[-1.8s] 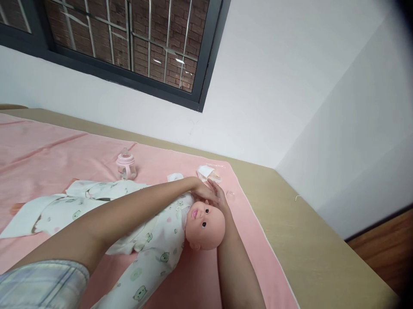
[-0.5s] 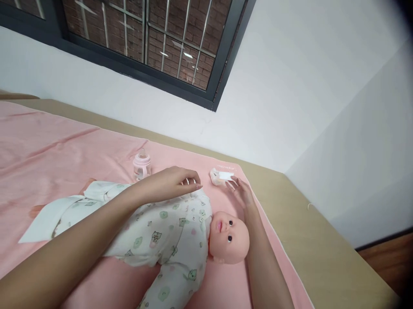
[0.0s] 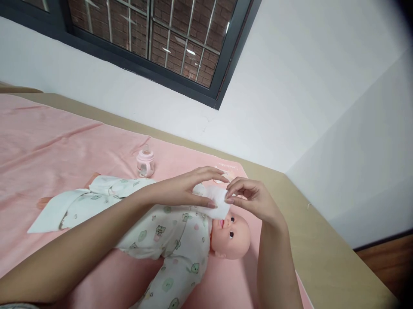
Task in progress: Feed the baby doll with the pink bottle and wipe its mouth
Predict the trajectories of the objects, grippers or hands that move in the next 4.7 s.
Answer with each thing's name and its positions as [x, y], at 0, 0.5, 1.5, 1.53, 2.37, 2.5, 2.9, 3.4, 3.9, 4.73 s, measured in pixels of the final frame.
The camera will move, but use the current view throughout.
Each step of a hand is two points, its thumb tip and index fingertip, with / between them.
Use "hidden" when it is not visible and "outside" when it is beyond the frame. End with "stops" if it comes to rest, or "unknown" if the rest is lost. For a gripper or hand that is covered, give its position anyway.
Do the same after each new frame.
white wipe: [215, 201] [212, 205] [211, 197] [209, 196] [212, 211] [214, 216] [214, 220] [214, 222] [213, 217] [216, 212]
left hand: [216, 206]/[229, 181] [212, 222]/[206, 213] [219, 208]/[218, 204] [219, 206]/[219, 203] [220, 216]/[205, 213] [221, 220]/[208, 218] [213, 220]/[205, 214] [215, 220]/[207, 217] [212, 215]/[206, 214] [215, 208]/[218, 215]
right hand: [228, 201]/[227, 198] [233, 200]/[226, 201] [227, 196]/[219, 196] [226, 197]/[219, 196] [231, 182]/[226, 182] [228, 185]/[225, 187] [225, 191]/[222, 194] stops

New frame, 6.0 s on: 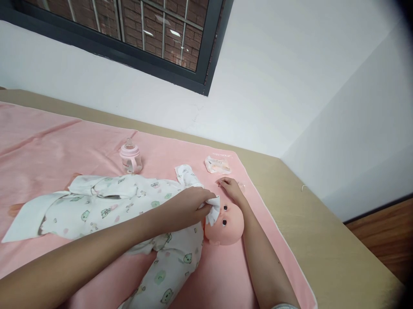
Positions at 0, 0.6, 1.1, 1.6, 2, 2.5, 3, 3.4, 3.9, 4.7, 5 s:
white wipe: [213, 209] [212, 206] [213, 211] [210, 212] [208, 211] [207, 205] [209, 201] [211, 199] [212, 202] stops
left hand: [207, 204]/[208, 216] [208, 201]/[206, 211] [207, 212]/[200, 213] [203, 212]/[198, 212] [201, 210]/[195, 209] [200, 206]/[197, 209] [206, 201]/[200, 207] [205, 199]/[208, 207] [205, 203]/[206, 211] [207, 203]/[205, 212] [206, 204]/[201, 209]

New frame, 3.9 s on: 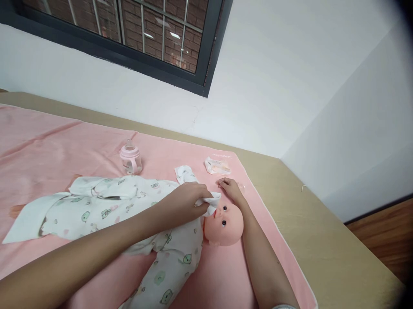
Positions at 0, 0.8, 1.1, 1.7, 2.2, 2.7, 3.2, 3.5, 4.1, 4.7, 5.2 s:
white wipe: [212, 203] [212, 204] [210, 204] [208, 211] [207, 206] [207, 215] [207, 221] [207, 220] [205, 214] [206, 204] [207, 202]
left hand: [204, 204]/[206, 212] [206, 203]/[204, 212] [205, 205]/[200, 210] [204, 213]/[200, 215] [204, 209]/[225, 195] [208, 214]/[213, 212] [206, 217]/[207, 217] [204, 215]/[207, 216] [201, 211]/[209, 209] [206, 204]/[213, 202] [208, 201]/[213, 200]

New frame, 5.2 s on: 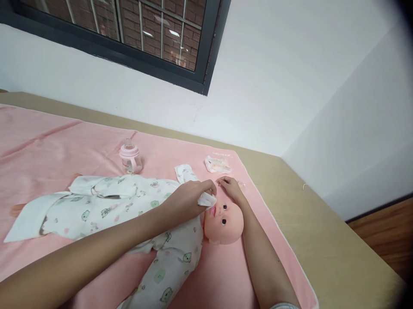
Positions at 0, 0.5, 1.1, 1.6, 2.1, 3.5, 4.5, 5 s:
white wipe: [207, 200] [210, 201] [211, 205] [212, 208] [213, 204] [195, 182] [222, 160] [218, 163]
clear bottle cap: [242, 185] [242, 185] [242, 185] [242, 185] [242, 185] hidden hidden [237, 171]
left hand: [208, 200]/[213, 199] [207, 200]/[214, 197] [211, 203]/[218, 194] [211, 206]/[217, 198] [213, 203]/[219, 195] [197, 187]/[199, 182] [112, 152]/[124, 138] [118, 158]/[128, 140]
right hand: [219, 180]/[217, 182] [220, 181]/[217, 183] [220, 180]/[217, 182] [220, 180]/[217, 182] [220, 180]/[217, 182] [204, 187]/[201, 186] [227, 161]/[225, 155] [238, 166]/[239, 160]

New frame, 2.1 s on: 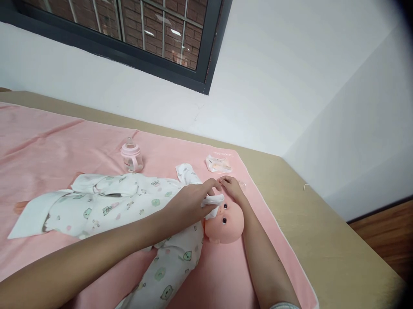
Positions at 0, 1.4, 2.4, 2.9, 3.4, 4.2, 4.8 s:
white wipe: [213, 203] [195, 181] [222, 160] [218, 162] [218, 162] [218, 162] hidden
pink baby bottle: [132, 157] [132, 157] [132, 157] [131, 155] [143, 152] [167, 147] [197, 171]
clear bottle cap: [243, 185] hidden hidden [238, 170] [243, 181] [247, 161] [213, 164]
left hand: [213, 202]/[219, 194] [197, 186]/[200, 181] [113, 151]/[125, 137] [118, 157]/[129, 139] unknown
right hand: [220, 180]/[217, 181] [204, 186]/[202, 185] [227, 160]/[226, 155] [238, 166]/[239, 159] [237, 184]/[249, 178] [241, 162]/[253, 152] [200, 176]/[216, 145]

